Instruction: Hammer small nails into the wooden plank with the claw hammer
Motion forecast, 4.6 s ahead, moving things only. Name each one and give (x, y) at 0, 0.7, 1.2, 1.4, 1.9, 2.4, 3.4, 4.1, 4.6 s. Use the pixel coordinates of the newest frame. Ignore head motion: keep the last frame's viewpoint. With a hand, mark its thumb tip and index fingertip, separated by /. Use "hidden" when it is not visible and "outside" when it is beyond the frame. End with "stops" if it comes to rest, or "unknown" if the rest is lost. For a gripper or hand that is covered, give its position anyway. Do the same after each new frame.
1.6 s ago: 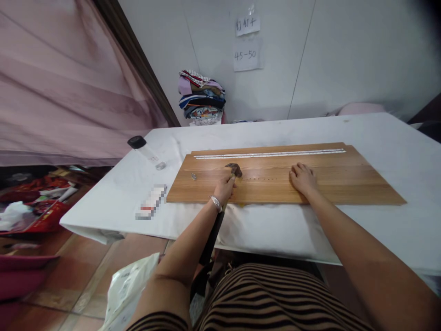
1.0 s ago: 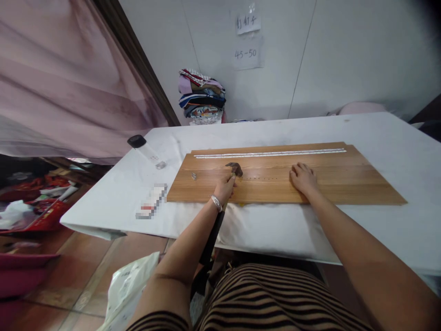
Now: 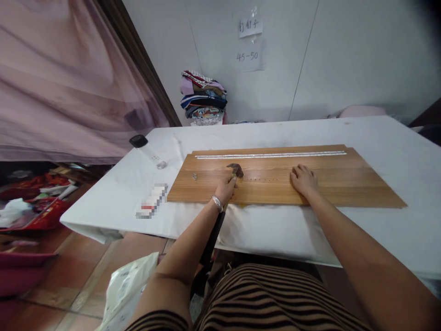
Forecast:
claw hammer with black and yellow handle: (221, 218) (221, 218) (221, 218) (220, 218) (221, 218) (221, 218) (226, 208) (272, 199) (271, 204)
left hand: (237, 176)/(237, 184) (236, 176)/(236, 184) (236, 176)/(236, 184) (236, 177)/(236, 184) (236, 177)/(236, 184) (236, 177)/(235, 185) (232, 164)/(235, 167) (237, 165)/(240, 171) (225, 178)/(223, 173)
right hand: (292, 173)/(290, 173) (292, 173)/(290, 172) (292, 172)/(290, 173) (293, 172)/(290, 173) (292, 173)/(290, 172) (292, 172)/(290, 172) (285, 169)/(282, 169) (247, 174)/(255, 174) (243, 180)/(249, 182)

